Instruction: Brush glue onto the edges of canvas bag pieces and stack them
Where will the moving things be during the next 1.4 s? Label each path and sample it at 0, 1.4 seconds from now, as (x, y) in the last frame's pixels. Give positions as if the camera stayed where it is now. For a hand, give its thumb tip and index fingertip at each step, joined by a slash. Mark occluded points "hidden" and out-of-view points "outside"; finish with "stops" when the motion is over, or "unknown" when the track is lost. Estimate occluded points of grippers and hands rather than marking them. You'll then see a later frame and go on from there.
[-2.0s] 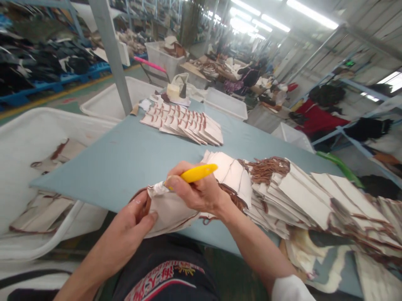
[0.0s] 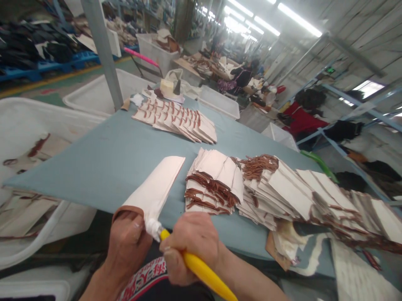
yellow-handled glue brush: (188, 260) (211, 179)
cream canvas bag piece with brown trim: (153, 192) (142, 185)
left hand: (143, 219)/(148, 235) (128, 197)/(136, 197)
right hand: (169, 246)/(166, 255) (202, 174)/(193, 173)

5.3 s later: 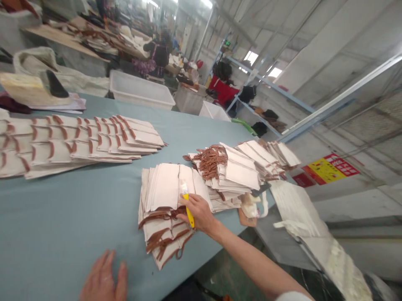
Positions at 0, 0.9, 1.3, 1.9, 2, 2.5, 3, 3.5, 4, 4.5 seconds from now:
yellow-handled glue brush: (188, 206) (245, 213) (284, 194) (242, 220) (236, 229) (187, 295) outside outside outside outside
cream canvas bag piece with brown trim: (176, 186) (187, 184) (207, 193) (193, 259) (188, 261) outside outside outside outside outside
left hand: (127, 266)/(118, 256) (181, 186)/(171, 181) (198, 199)/(183, 180) (158, 299)/(140, 273) outside/(139, 293) outside outside outside outside outside
right hand: (178, 215)/(177, 204) (238, 216)/(236, 213) (266, 195)/(274, 193) (232, 233)/(227, 232) (222, 244)/(220, 244) outside outside unknown

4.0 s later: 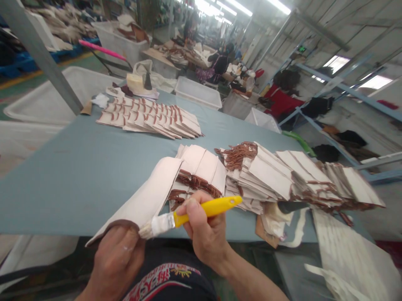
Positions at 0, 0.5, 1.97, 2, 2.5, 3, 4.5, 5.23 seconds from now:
yellow-handled glue brush: (190, 215) (191, 227) (169, 201) (171, 195) (201, 205) (166, 191) (185, 226) (191, 188)
cream canvas bag piece with brown trim: (143, 203) (145, 206) (153, 232) (154, 228) (157, 227) (154, 226) (158, 202) (167, 213)
left hand: (133, 231)/(141, 246) (137, 231)/(144, 244) (150, 237)/(153, 211) (150, 237)/(153, 210) (152, 234)/(153, 208) (151, 228)/(155, 204) (151, 217)/(158, 211) unknown
right hand: (185, 200)/(174, 218) (175, 219)/(170, 233) (155, 201)/(153, 208) (155, 199)/(154, 206) (182, 207)/(173, 210) (155, 189)/(147, 184) (169, 227)/(161, 232) (165, 192)/(166, 199)

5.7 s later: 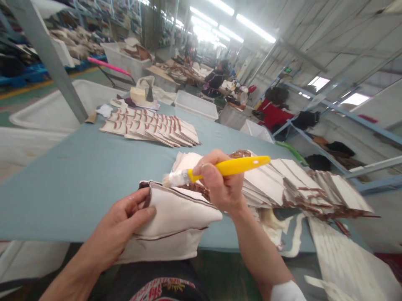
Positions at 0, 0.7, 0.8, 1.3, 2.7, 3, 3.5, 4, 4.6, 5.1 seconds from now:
yellow-handled glue brush: (214, 171) (188, 168) (190, 167) (194, 181) (175, 170) (187, 173) (172, 164) (189, 168) (187, 174) (204, 185)
cream canvas bag piece with brown trim: (173, 220) (163, 211) (166, 209) (163, 222) (178, 223) (178, 230) (178, 222) (178, 215) (171, 214) (161, 213)
left hand: (160, 208)/(162, 197) (148, 205)/(156, 200) (150, 210)/(157, 205) (146, 218)/(150, 222) (164, 224)/(167, 209) (160, 226)/(166, 212) (158, 219)/(164, 199) (160, 219)/(166, 191) (154, 208)/(163, 196) (157, 219)/(161, 223)
right hand: (192, 165)/(185, 175) (179, 166)/(173, 165) (181, 163)/(175, 163) (180, 178)/(176, 186) (156, 176)/(160, 188) (162, 176)/(163, 190) (161, 161)/(161, 176) (186, 164)/(176, 173) (184, 170)/(177, 170) (185, 178)/(179, 178)

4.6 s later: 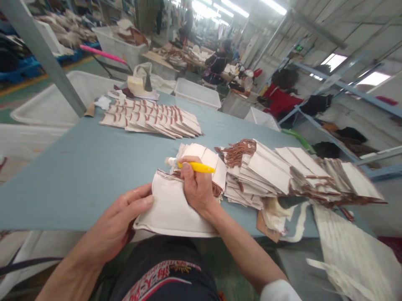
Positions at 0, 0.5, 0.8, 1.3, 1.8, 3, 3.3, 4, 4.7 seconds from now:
yellow-handled glue brush: (190, 166) (208, 177) (172, 229) (187, 206) (179, 231) (194, 175) (194, 204) (173, 191) (170, 198)
cream canvas bag piece with brown trim: (175, 207) (165, 206) (167, 208) (157, 208) (163, 205) (171, 207) (162, 207) (155, 203) hidden
left hand: (157, 201)/(166, 189) (161, 211)/(165, 215) (159, 215)/(160, 224) (159, 218)/(164, 205) (160, 215)/(165, 210) (163, 211)/(162, 198) (168, 213)/(166, 196) (156, 202)/(156, 186) unknown
right hand: (187, 162)/(180, 162) (188, 170)/(182, 170) (155, 222)/(154, 224) (171, 212)/(165, 216) (165, 228)/(160, 232) (180, 176)/(170, 178) (172, 207)/(169, 202) (157, 196)/(153, 192) (157, 194)/(158, 197)

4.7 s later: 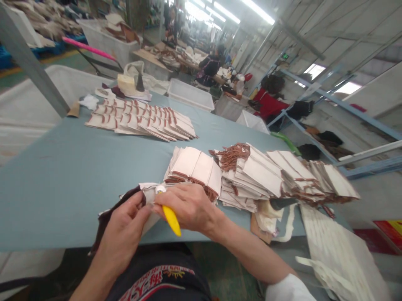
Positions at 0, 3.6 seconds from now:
yellow-handled glue brush: (168, 212) (201, 144)
right hand: (155, 210)/(155, 211) (196, 146)/(196, 148)

